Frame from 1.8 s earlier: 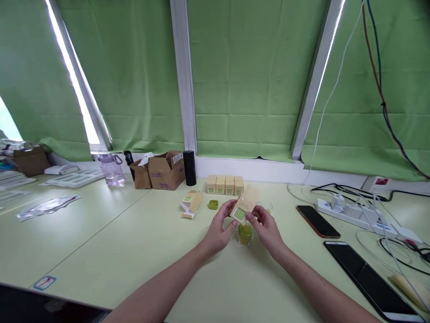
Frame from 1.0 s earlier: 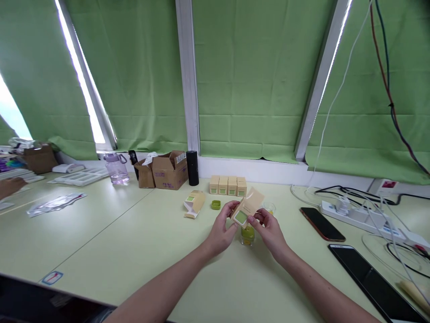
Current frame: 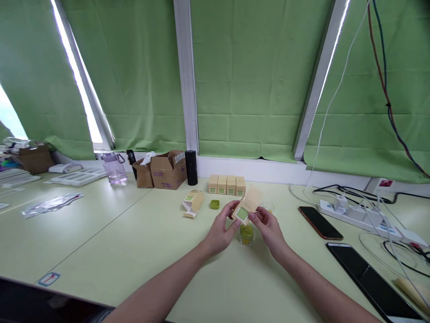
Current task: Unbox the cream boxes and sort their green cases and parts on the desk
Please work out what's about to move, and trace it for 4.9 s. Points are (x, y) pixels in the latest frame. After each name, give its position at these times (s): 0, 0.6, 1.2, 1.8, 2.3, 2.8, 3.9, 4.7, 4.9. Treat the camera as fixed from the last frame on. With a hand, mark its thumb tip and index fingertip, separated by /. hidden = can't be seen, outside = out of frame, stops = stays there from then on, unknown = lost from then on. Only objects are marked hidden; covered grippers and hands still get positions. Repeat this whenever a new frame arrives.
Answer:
left hand: (243, 220)/(241, 203) (241, 222)/(242, 202) (242, 219)/(239, 202) (240, 229)/(241, 202) (239, 224)/(239, 205) (233, 215)/(241, 207) (238, 215)/(238, 202) (241, 215)/(240, 208) (241, 214)/(239, 213)

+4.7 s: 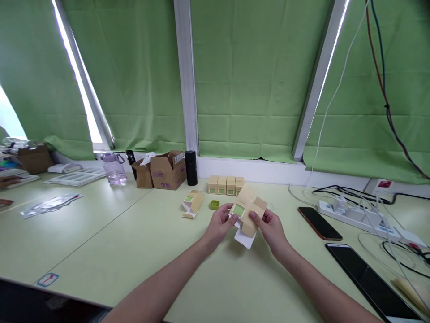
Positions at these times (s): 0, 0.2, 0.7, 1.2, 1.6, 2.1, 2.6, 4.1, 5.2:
cream cardboard box: (247, 213) (247, 212) (243, 210) (242, 211) (208, 182) (201, 195) (201, 198) (204, 195) (201, 202)
left hand: (241, 215)/(240, 209) (241, 214)/(239, 213) (227, 213)/(229, 215) (227, 215)/(228, 221) (203, 190)/(199, 191) (197, 195)/(194, 195) (197, 197)/(193, 198) (208, 204)/(209, 197) (217, 214)/(220, 216)

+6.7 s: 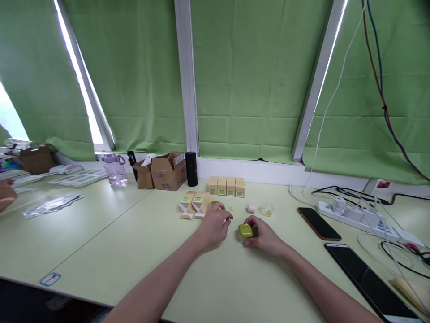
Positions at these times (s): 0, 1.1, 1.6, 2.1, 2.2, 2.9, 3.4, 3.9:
green case with loop: (245, 231) (249, 213) (247, 213) (244, 215) stops
clear plastic cover: (244, 239) (250, 220) (252, 218) (251, 216) (250, 217) (251, 216) (247, 219) (248, 220)
left hand: (228, 220)/(232, 221) (239, 210)/(238, 213) stops
right hand: (245, 243)/(245, 228) (258, 211)/(246, 207) (251, 216)/(251, 206) (242, 224)/(253, 205) (242, 225)/(254, 205) (246, 224)/(254, 207) (243, 225)/(249, 208) (243, 225)/(249, 209)

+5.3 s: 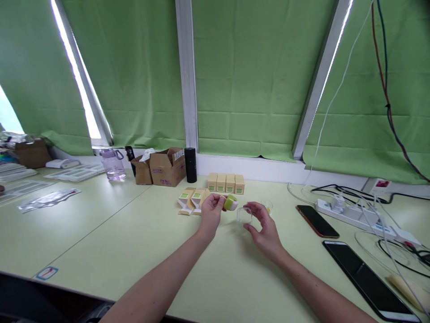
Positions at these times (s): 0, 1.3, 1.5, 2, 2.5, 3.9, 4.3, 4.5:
green case with loop: (228, 203) (224, 203) (225, 203) (225, 203) (225, 204) (245, 210) (243, 211) (241, 212)
clear plastic cover: (245, 215) (277, 206) (276, 206) (273, 205) (273, 203) (276, 205) stops
small white insert: (234, 204) (230, 203) (230, 204) (230, 204) (231, 205) hidden (249, 212) (247, 214)
left hand: (226, 196)/(224, 201) (222, 198)/(221, 202) (223, 198)/(221, 202) (224, 197)/(221, 202) (224, 199)/(222, 203) (227, 200)/(228, 212) (232, 202)/(230, 206) (238, 208)/(237, 205)
right hand: (245, 223)/(248, 205) (281, 211)/(273, 201) (277, 213)/(271, 198) (271, 209)/(266, 200) (272, 206)/(267, 193) (251, 212)/(244, 208) (247, 214)/(247, 209) (247, 218)/(245, 209)

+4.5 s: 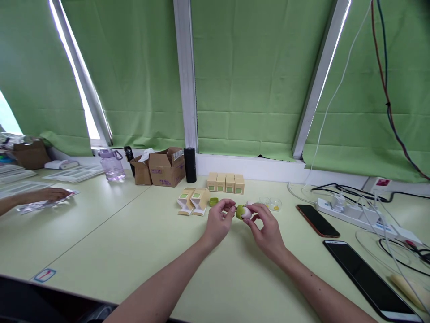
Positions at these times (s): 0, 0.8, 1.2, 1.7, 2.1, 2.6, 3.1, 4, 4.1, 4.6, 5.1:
green case with loop: (241, 212) (243, 212) (239, 212) (239, 213) (239, 213) (240, 213) (241, 210) (225, 198) stops
small white insert: (247, 214) (245, 213) (245, 216) (244, 215) (244, 214) (247, 213) (248, 211) (259, 204) (259, 204) (255, 205) (253, 196)
left hand: (238, 208)/(237, 205) (243, 212)/(243, 206) (243, 217)/(247, 210) (240, 216)/(247, 212) (240, 212)/(247, 212) (245, 221)/(245, 208) (248, 218)/(245, 208) (226, 198)/(222, 192) stops
right hand: (246, 218)/(245, 209) (249, 219)/(248, 202) (248, 220)/(241, 207) (248, 220)/(240, 208) (248, 219)/(241, 209) (249, 218)/(245, 209) (248, 214)/(246, 208) (264, 201)/(255, 204) (263, 201)/(254, 204) (259, 205)/(256, 200) (250, 198)/(253, 189)

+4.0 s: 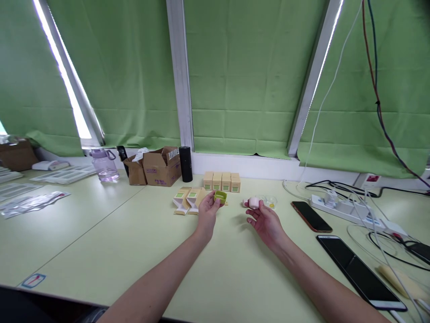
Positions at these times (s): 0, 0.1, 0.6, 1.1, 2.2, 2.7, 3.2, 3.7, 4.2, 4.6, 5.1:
green case with loop: (220, 196) (220, 196) (220, 197) (219, 196) (220, 197) (220, 197) (231, 202) (240, 212) (244, 212) stops
small white insert: (254, 202) (254, 202) (251, 203) (249, 194) hidden hidden hidden hidden hidden hidden hidden
left hand: (221, 197)/(218, 191) (221, 197)/(218, 191) (220, 197)/(217, 191) (221, 197)/(217, 191) (221, 197)/(217, 191) (222, 198)/(218, 192) (234, 208)/(226, 198) (247, 219)/(236, 214) (241, 212)/(235, 208) (238, 212)/(236, 206) (237, 215)/(240, 208)
right hand: (259, 199)/(250, 202) (258, 199)/(250, 202) (254, 204)/(251, 198) (246, 197)/(248, 188) (241, 205)/(236, 195) (243, 206)/(237, 194) (236, 216)/(239, 203) (245, 221)/(243, 206) (243, 217)/(246, 205) (242, 218)/(245, 205) (242, 220)/(242, 206)

